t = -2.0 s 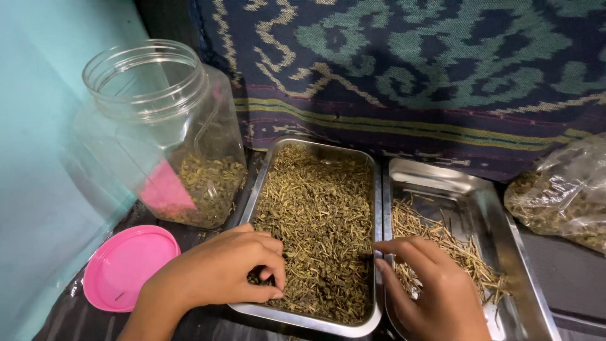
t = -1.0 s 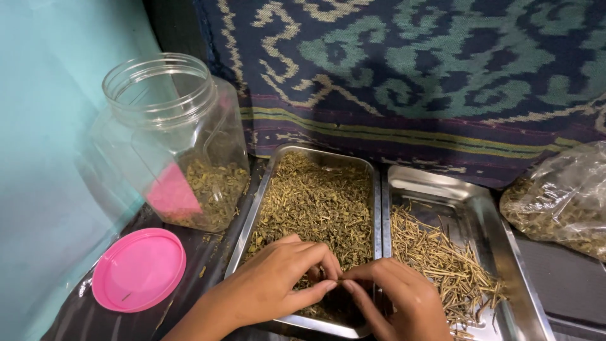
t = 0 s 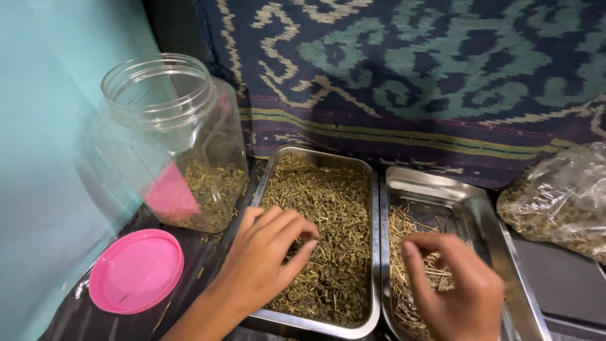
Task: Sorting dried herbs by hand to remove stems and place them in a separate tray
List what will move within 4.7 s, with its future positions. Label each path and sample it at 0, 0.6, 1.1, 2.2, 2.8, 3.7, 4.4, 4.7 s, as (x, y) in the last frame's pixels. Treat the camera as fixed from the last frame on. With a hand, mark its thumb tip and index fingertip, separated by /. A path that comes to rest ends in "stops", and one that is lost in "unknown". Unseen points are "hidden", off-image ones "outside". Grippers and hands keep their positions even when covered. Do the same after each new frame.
left hand: (316, 244)/(313, 238) (326, 271)/(336, 240) (301, 248)/(318, 233) (276, 204)/(279, 203) (157, 90)/(161, 93) (241, 229)/(243, 231) (248, 197)/(258, 201) (297, 277)/(308, 265)
right hand: (405, 249)/(404, 243) (366, 264)/(366, 242) (353, 275)/(350, 251) (347, 280)/(342, 262) stops

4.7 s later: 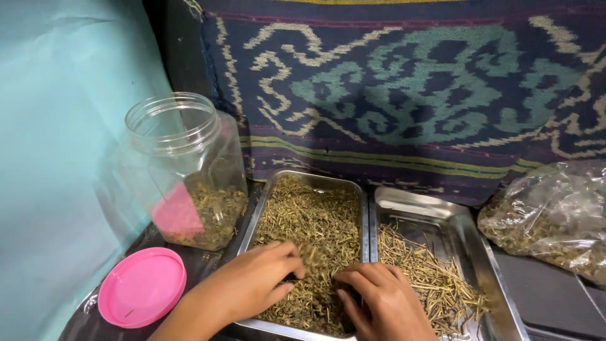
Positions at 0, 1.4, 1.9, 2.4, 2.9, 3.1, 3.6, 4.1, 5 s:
left hand: (291, 289)/(301, 278) (320, 250)/(318, 243) (331, 278)/(319, 262) (331, 277)/(317, 272) (337, 273)/(318, 271) (338, 278)/(322, 271) (308, 249)/(311, 235) (308, 252)/(312, 246) (325, 261)/(332, 238)
right hand: (338, 292)/(335, 278) (326, 277)/(336, 272) (340, 272)/(342, 270) (336, 279)/(338, 273) (334, 282)/(338, 271) (341, 277)/(343, 274) (425, 246)/(421, 230) (332, 262)/(335, 255) (344, 259)/(344, 256)

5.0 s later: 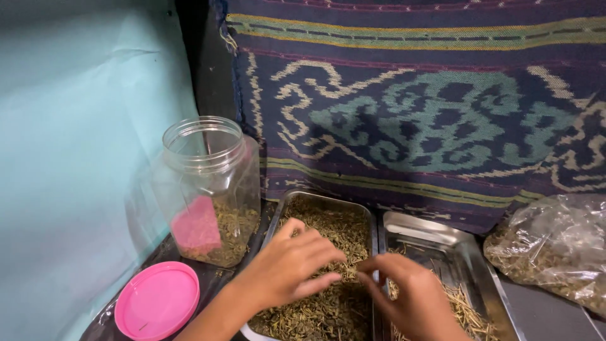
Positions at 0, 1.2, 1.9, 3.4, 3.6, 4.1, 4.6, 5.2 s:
thin dried herb stem: (357, 272) (338, 261) hidden hidden hidden hidden hidden hidden
left hand: (342, 280)/(348, 257) (334, 267)/(332, 250) (327, 252)/(325, 248) (331, 249)/(330, 245) (334, 249)/(331, 248) (331, 246)/(330, 245) (206, 150)/(203, 153) (327, 293)/(317, 280)
right hand: (359, 278)/(359, 276) (342, 262)/(338, 267) (468, 255)/(453, 267) (346, 266)/(341, 250) (339, 263)/(334, 254) (349, 256)/(343, 254) (358, 253)/(355, 255) (359, 252)/(356, 254)

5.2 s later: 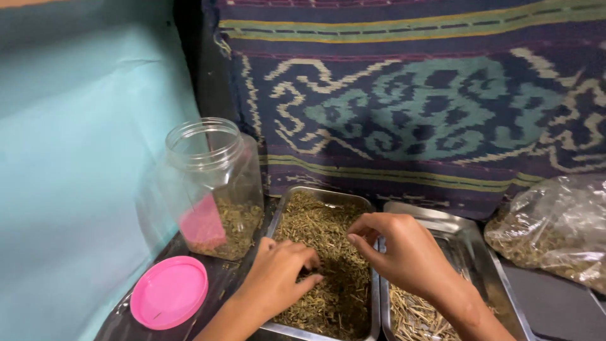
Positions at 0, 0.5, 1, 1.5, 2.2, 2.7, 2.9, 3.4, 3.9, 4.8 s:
small dried herb piece: hidden hidden hidden hidden hidden hidden hidden hidden (337, 239) (248, 157)
left hand: (326, 280)/(317, 269) (282, 234)/(288, 235) (301, 256)/(316, 255) (321, 235)/(330, 235) (326, 275)/(338, 244) (326, 233)/(327, 232) (326, 235)/(326, 225) (317, 226)/(322, 221) (336, 237)/(335, 230) (234, 151)/(235, 152)
right hand: (352, 239)/(351, 241) (351, 239)/(350, 241) (348, 241)/(348, 243) (351, 238)/(352, 239) (348, 241)/(347, 239) (349, 247)/(346, 244) (354, 271)/(353, 267) (330, 292)/(324, 284) (337, 249)/(338, 247) (352, 252)/(352, 253)

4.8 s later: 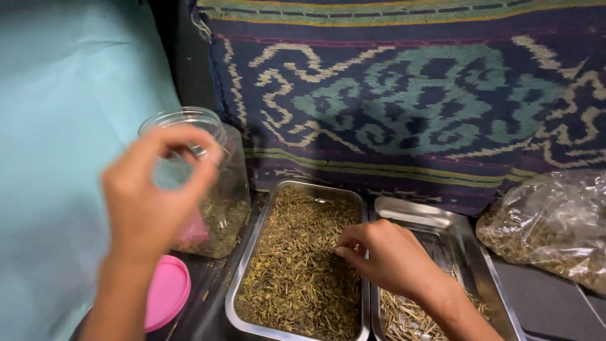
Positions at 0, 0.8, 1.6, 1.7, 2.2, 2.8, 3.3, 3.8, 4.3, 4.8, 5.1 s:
left hand: (209, 145)/(209, 146) (293, 269)/(297, 257) (206, 136)/(210, 134) (182, 106)/(185, 103) (304, 267)/(306, 250) (249, 187)/(253, 181) (209, 130)/(215, 129) (315, 250)/(324, 233) (294, 241)/(307, 235) (295, 224)/(305, 218) (292, 221)/(301, 215)
right hand: (341, 252)/(341, 253) (335, 259)/(337, 260) (335, 262)/(336, 261) (334, 263)/(335, 262) (332, 264)/(333, 262) (332, 265)/(334, 263) (331, 266)/(332, 265) (327, 283)/(320, 236) (320, 278)/(312, 250) (320, 262)/(318, 257) (325, 272)/(318, 266)

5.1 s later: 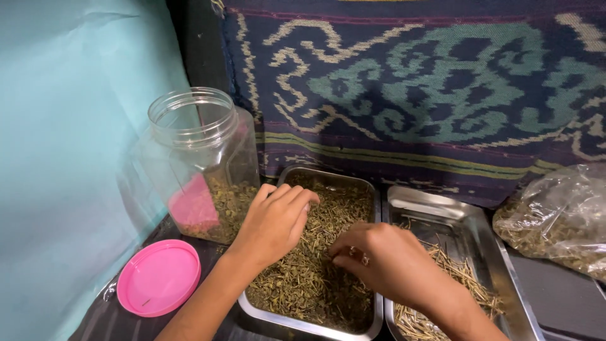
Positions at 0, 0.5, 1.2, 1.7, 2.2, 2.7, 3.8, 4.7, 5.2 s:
thin dried herb stem: hidden hidden (330, 262) (345, 243) (407, 237) hidden hidden hidden hidden
left hand: (305, 208)/(315, 202) (309, 210)/(318, 204) (316, 215)/(321, 211) (344, 250)/(343, 234) (335, 241)/(330, 233) (322, 262)/(321, 256) (337, 255)/(332, 249) (332, 271)/(336, 258) (344, 258)/(343, 246)
right hand: (340, 261)/(332, 255) (341, 278)/(332, 259) (336, 266)/(334, 263) (342, 248)/(338, 234) (421, 237)/(427, 250) (392, 250)/(382, 241) (346, 247)/(346, 250) (391, 251)/(385, 238) (359, 255)/(353, 251)

